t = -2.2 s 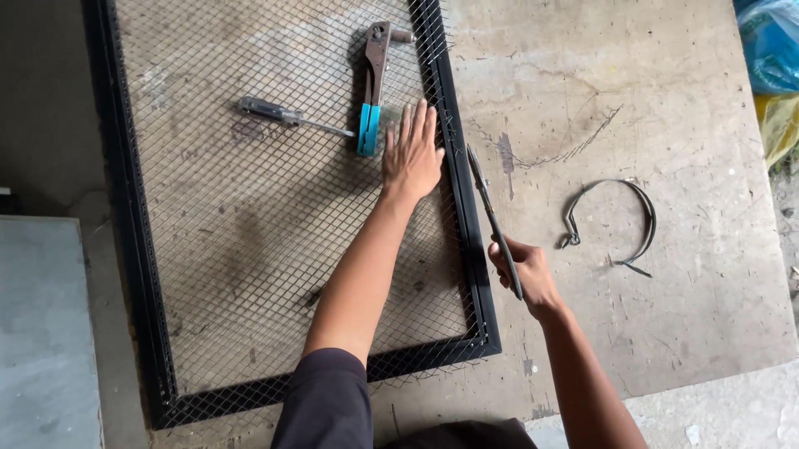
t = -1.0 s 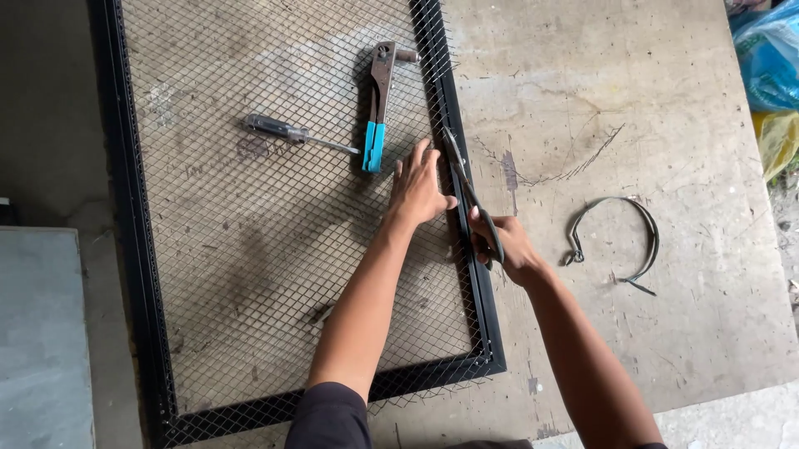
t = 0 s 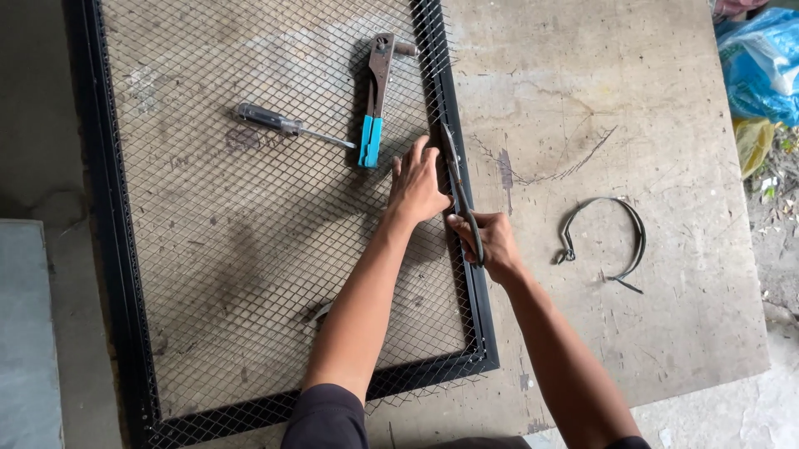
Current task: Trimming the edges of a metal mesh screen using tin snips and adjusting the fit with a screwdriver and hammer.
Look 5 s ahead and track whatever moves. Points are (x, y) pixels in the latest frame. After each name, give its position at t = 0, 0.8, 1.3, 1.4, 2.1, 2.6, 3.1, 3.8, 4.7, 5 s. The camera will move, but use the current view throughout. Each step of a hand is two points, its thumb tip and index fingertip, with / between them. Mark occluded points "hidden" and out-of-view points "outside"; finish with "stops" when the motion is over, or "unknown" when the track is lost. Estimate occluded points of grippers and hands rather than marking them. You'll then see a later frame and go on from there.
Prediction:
gray-handled tin snips: (463, 195) (462, 177) (461, 166) (462, 164) (460, 161) (455, 150) (457, 142) (543, 252) (550, 287) (551, 288)
left hand: (448, 199)/(437, 154) (454, 201)/(437, 153) (445, 199)/(438, 157) (446, 199)/(440, 157) (438, 198)/(439, 158) (436, 199)/(435, 156) (439, 201)/(434, 153) (421, 133)/(423, 105) (432, 112)/(425, 84) (429, 111)/(424, 87)
right hand: (444, 215)/(457, 240) (450, 192)/(457, 226) (448, 179)/(455, 213) (450, 179)/(458, 212) (445, 178)/(457, 207) (438, 167)/(452, 195) (442, 156)/(455, 189) (527, 277)/(537, 298) (531, 311)/(553, 299) (532, 309)/(548, 302)

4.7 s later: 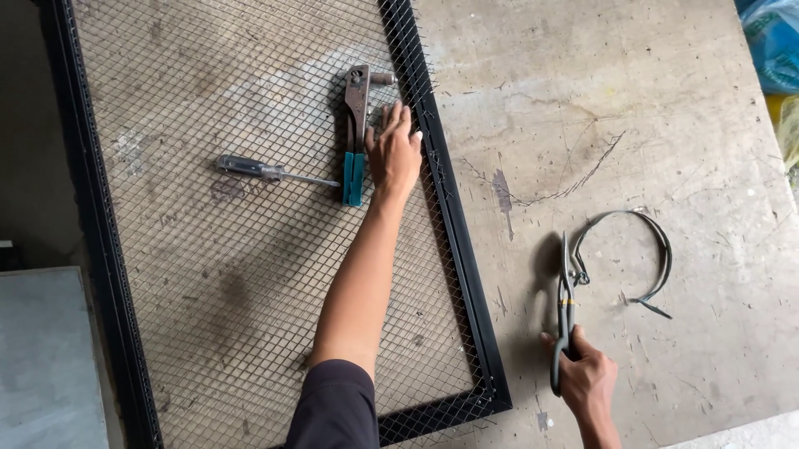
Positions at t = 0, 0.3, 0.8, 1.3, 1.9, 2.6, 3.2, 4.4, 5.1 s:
gray-handled tin snips: (564, 312) (566, 313) (567, 312) (565, 313) (564, 309) (559, 317) (587, 342) (592, 322) (592, 322)
flathead screwdriver with clear handle: (276, 172) (276, 172) (276, 172) (276, 172) (276, 172) (276, 172) (276, 172) (276, 172) (260, 211)
left hand: (419, 135)/(409, 107) (416, 135)/(408, 110) (417, 135)/(410, 106) (419, 137)/(409, 114) (462, 306)/(456, 273) (470, 326)/(456, 291) (504, 347)/(459, 313) (307, 356)/(290, 326) (269, 218)/(251, 222)
right hand: (544, 340)/(569, 325) (545, 338)/(565, 327) (545, 339)/(561, 329) (544, 339)/(559, 331) (537, 333)/(560, 321) (547, 341)/(558, 338) (590, 364)/(590, 330) outside (528, 448)/(515, 429)

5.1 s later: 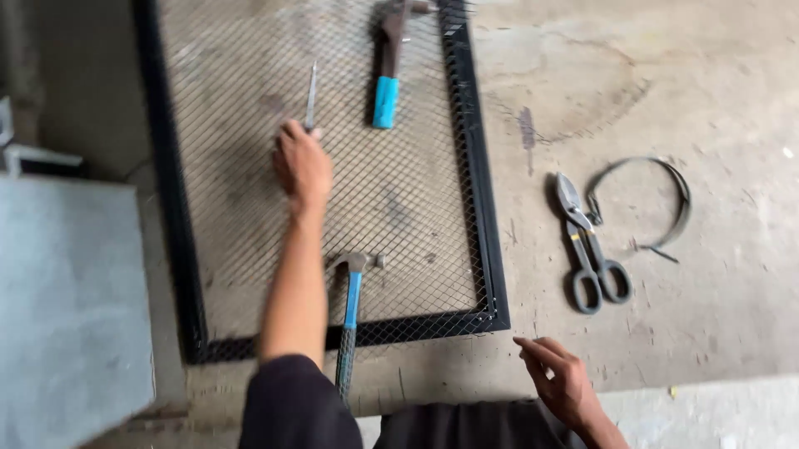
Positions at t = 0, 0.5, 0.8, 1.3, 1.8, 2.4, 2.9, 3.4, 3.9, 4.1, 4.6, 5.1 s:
flathead screwdriver with clear handle: (308, 122) (530, 289) (593, 218) (581, 321) (551, 284) (524, 277) (509, 277) (518, 278) (529, 290) (528, 293) (514, 293) (494, 293)
left hand: (316, 130)/(299, 132) (545, 346)/(528, 327) (547, 387)/(532, 366) (469, 276)/(439, 256) (478, 287)/(458, 264) (475, 291)/(462, 265) (475, 292)/(462, 264) (476, 292)/(463, 264) (475, 291)/(463, 263) (476, 292)/(464, 264) (474, 294)/(461, 268) (479, 296)/(462, 270)
right hand: (524, 358)/(514, 341) (530, 311)/(527, 302) (586, 246)/(603, 238) (593, 346)/(587, 319) (569, 293)/(553, 285) (544, 275)/(538, 279) (537, 278)/(537, 278) (539, 275)/(529, 273) (551, 292)/(541, 290) (545, 296)/(535, 295) (542, 298)/(536, 297) (519, 281)/(522, 293)

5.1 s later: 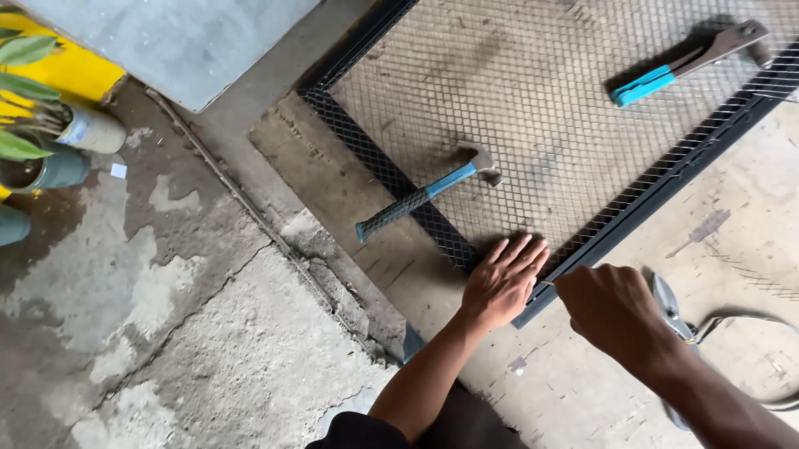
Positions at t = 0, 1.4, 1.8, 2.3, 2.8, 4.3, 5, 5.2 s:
flathead screwdriver with clear handle: (564, 282) (583, 313) (573, 312) (587, 319) (583, 313) (579, 322) (573, 327) (583, 323)
right hand: (594, 295)/(586, 304) (594, 330)/(589, 325) (592, 333)/(581, 331) (595, 331)/(593, 335) (594, 329)/(585, 321) (598, 343)/(588, 334) (591, 344)/(574, 339) (598, 346)/(585, 334)

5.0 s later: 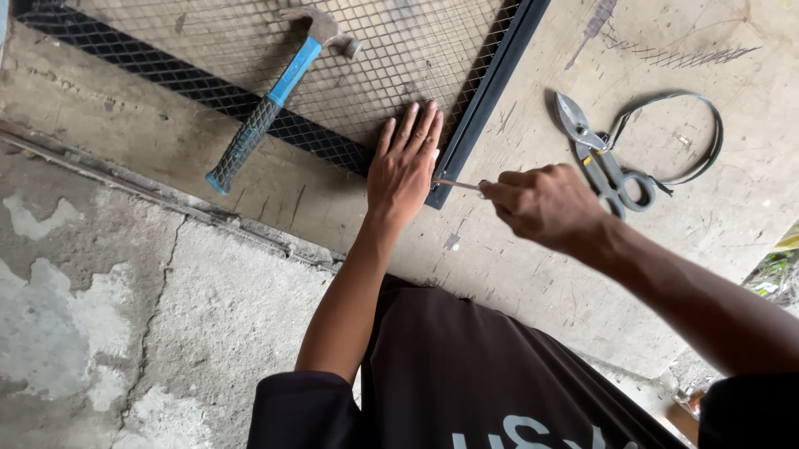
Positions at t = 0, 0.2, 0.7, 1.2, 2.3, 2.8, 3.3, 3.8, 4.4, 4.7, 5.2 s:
flathead screwdriver with clear handle: (486, 188) (493, 181) (539, 166) (512, 145) (509, 127) (501, 127) (562, 106) (546, 236) (536, 217) stops
left hand: (432, 150)/(440, 112) (434, 150)/(440, 112) (441, 130)/(447, 87) (446, 100)/(451, 58) (454, 101)/(451, 58) (454, 100)/(452, 58) (457, 109)/(446, 63) (487, 266)/(489, 238) (279, 135)/(237, 103) (277, 129)/(253, 91) (282, 129)/(262, 98)
right hand: (506, 199)/(490, 200) (513, 198)/(498, 191) (550, 183)/(543, 167) (531, 154)/(515, 154) (532, 139)/(537, 153) (517, 145)/(518, 153) (579, 118)/(572, 103) (551, 266)/(538, 248) (512, 258)/(522, 215) (328, 146)/(332, 89) (578, 185)/(601, 145)

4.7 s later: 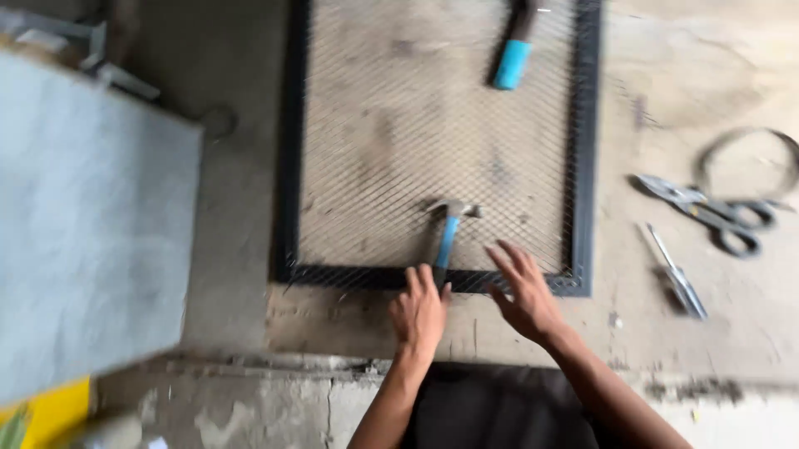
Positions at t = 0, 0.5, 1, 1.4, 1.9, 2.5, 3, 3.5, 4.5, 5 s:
gray-handled tin snips: (703, 212) (696, 205) (692, 160) (406, 108) (328, 108) stops
flathead screwdriver with clear handle: (674, 272) (674, 272) (674, 272) (674, 272) (674, 272) (674, 272) (674, 272) (674, 272) (660, 262) (663, 263)
left hand: (449, 289)/(424, 271) (453, 288)/(429, 272) (452, 284)/(428, 265) (451, 284)/(430, 270) (452, 286)/(429, 269) (344, 158)/(306, 130) (381, 200)/(353, 170) (428, 262)/(409, 246) (574, 162)/(572, 132) (575, 121)/(571, 89)
right hand: (492, 286)/(486, 248) (689, 227)/(687, 189) (687, 181)/(684, 161) (385, 97)/(395, 81) (316, 122)/(322, 76) (448, 200)/(464, 156) (559, 305)/(583, 268) (652, 303)/(661, 279) (685, 301)/(676, 271) (691, 292)/(682, 270)

